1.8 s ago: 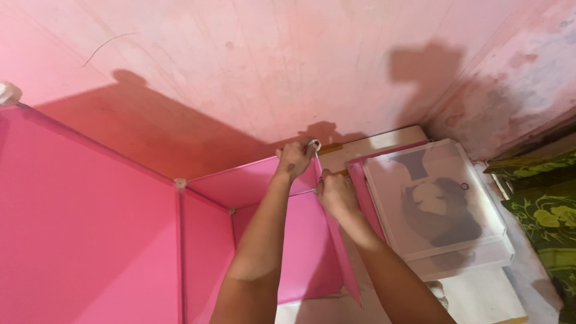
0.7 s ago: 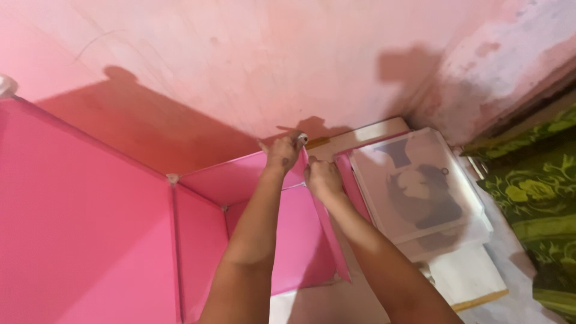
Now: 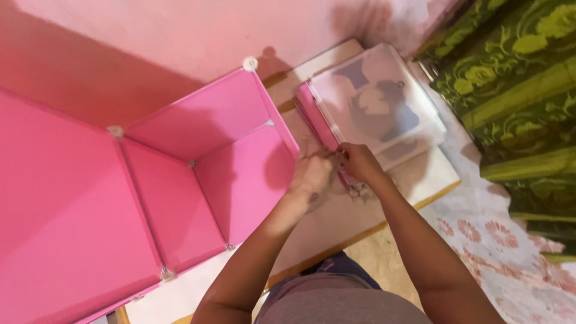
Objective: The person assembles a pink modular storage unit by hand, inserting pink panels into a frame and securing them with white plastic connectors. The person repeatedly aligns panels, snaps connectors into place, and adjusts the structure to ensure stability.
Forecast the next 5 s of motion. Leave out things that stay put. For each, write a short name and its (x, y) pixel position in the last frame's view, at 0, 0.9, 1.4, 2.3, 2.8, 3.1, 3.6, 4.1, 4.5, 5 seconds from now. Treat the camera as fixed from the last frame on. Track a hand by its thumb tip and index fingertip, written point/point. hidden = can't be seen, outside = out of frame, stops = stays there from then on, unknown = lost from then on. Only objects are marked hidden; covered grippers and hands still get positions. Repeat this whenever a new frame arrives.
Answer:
white round plastic connector: hidden hidden (360, 196) (302, 189) (310, 191) (311, 194) (310, 197) (310, 198) (310, 199) (315, 205)
left hand: (333, 166)/(339, 162) (360, 221)/(356, 220) (363, 199)/(356, 193) (303, 196)/(301, 180) (312, 199)/(306, 186) (311, 200)/(308, 188) (310, 204)/(308, 190) (307, 204)/(306, 193) (311, 204)/(307, 194) (308, 210)/(310, 206)
right hand: (339, 155)/(339, 152) (360, 204)/(353, 200) (360, 192)/(357, 191) (315, 172)/(307, 168) (315, 169)/(309, 167) (309, 170)/(307, 160) (303, 171)/(303, 163) stops

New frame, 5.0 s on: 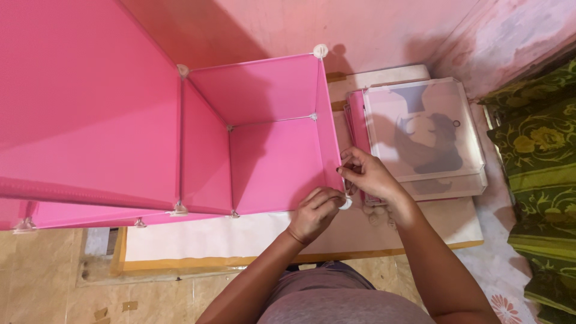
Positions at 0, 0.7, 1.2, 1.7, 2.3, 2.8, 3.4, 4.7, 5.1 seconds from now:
pink square panel: (327, 126) (325, 127) (324, 128) (322, 129) (323, 128) (324, 129) (324, 127) (330, 132) (324, 138)
left hand: (337, 206)/(341, 202) (342, 204)/(344, 195) (343, 199)/(349, 189) (340, 198)/(345, 188) (347, 199)/(342, 188) (349, 198)/(342, 188) (340, 197)/(342, 187) (362, 205)/(360, 193) (390, 215)/(390, 207)
right hand: (339, 171)/(339, 162) (338, 172)/(339, 163) (338, 172)/(341, 168) (338, 171)/(341, 167) (336, 168)/(342, 170) (333, 168)/(341, 172) (333, 165)/(335, 167) (347, 173)/(350, 178) (378, 187)/(380, 192)

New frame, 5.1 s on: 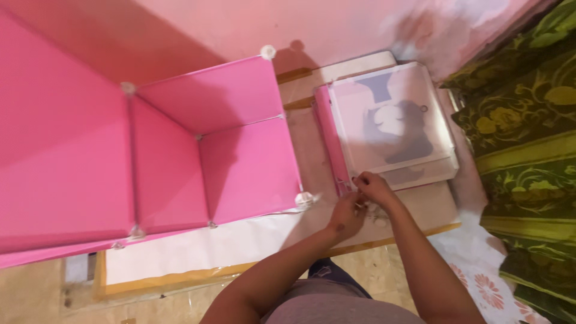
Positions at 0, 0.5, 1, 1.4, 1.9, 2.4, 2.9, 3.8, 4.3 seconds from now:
pink square panel: (331, 135) (335, 131) (336, 124) (342, 115) (327, 126) (271, 175) (229, 195) (231, 188) (246, 182)
stack of translucent cartoon-printed panels: (392, 126) (392, 126) (392, 124) (395, 119) (412, 155) stops
left hand: (365, 209)/(366, 200) (341, 179)/(330, 173) (339, 171)/(332, 174) (341, 165)/(335, 161) (295, 176)/(292, 175) (206, 218)/(207, 213) (196, 237)/(209, 221) (217, 256)/(218, 263) (180, 118)/(171, 110)
right hand: (354, 180)/(358, 185) (360, 188)/(356, 172) (353, 183)/(352, 170) (360, 158)/(364, 155) (362, 145)/(374, 132) (347, 147)/(359, 123) (321, 154)/(335, 128) (303, 154)/(313, 131) (311, 154)/(317, 130)

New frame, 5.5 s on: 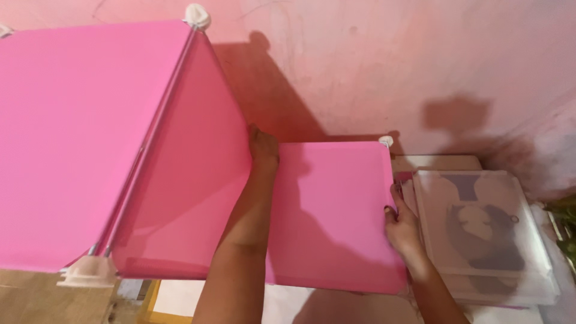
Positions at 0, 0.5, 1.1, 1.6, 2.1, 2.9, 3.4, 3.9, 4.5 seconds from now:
pink square panel: (328, 216) (324, 219) (319, 223) (316, 224) (319, 226) (319, 228) (319, 227) (326, 223) (319, 218)
left hand: (266, 135)/(259, 137) (338, 149)/(335, 134) (365, 150)/(359, 148) (366, 149)/(362, 149) (367, 151)/(362, 155) (367, 151)/(362, 155) (366, 152)/(361, 154) (355, 160)/(352, 149) (347, 149)/(347, 146)
right hand: (387, 208)/(394, 186) (393, 210)/(395, 192) (394, 193)/(393, 188) (383, 147)/(380, 142) (384, 147)/(377, 148) (385, 145)/(378, 145) (385, 145)/(377, 148) (395, 167)/(396, 172) (387, 193)/(388, 181)

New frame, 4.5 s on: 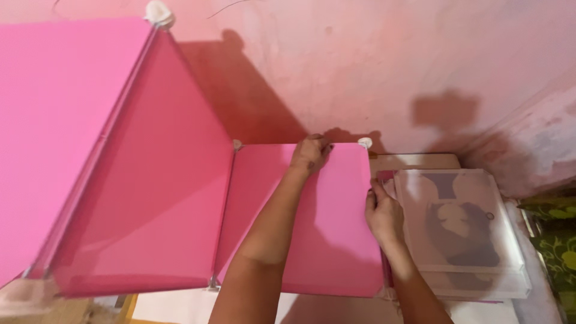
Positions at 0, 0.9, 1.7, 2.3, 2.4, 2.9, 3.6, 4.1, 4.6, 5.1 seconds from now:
left hand: (331, 146)/(332, 143) (343, 152)/(340, 148) (343, 151)/(339, 149) (345, 151)/(341, 150) (346, 151)/(342, 150) (347, 149)/(339, 137) (275, 244)/(275, 231) (218, 290)/(215, 284) (214, 275)/(220, 268) (214, 274)/(219, 269)
right hand: (370, 191)/(371, 178) (364, 146)/(363, 138) (366, 149)/(366, 144) (366, 149)/(365, 144) (366, 150)/(365, 143) (366, 150)/(366, 141) (304, 244)/(299, 208) (261, 290)/(243, 271) stops

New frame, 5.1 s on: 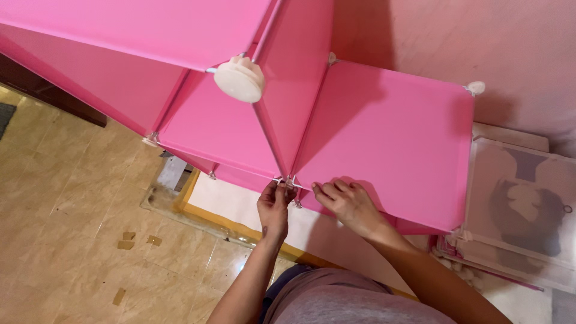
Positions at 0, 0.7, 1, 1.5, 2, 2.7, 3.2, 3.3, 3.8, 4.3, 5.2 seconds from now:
white round plastic connector: (461, 236) (461, 236) (461, 236) (461, 236) (461, 236) (461, 236) (481, 227) (474, 221) (456, 205) (462, 207) (464, 213)
pink square panel: (392, 144) (392, 144) (391, 144) (392, 145) (396, 146) (399, 141) (405, 138) (405, 132) (397, 117) (401, 116) (393, 124)
left hand: (281, 184)/(286, 181) (280, 184)/(285, 183) (280, 185)/(286, 183) (280, 184)/(285, 183) (286, 185)/(292, 183) (381, 217)/(384, 212) (453, 227)/(464, 214) (454, 220)/(472, 206) (431, 203)/(451, 183) (438, 204)/(442, 197) (432, 219)/(434, 200)
right hand: (334, 203)/(317, 184) (333, 206)/(317, 186) (332, 201)/(316, 184) (331, 201)/(318, 186) (329, 199)/(323, 194) (404, 186)/(403, 183) (477, 237)/(485, 212) (471, 232)/(477, 207) (458, 213)/(460, 191) (460, 212)/(462, 198) (467, 219)/(462, 211)

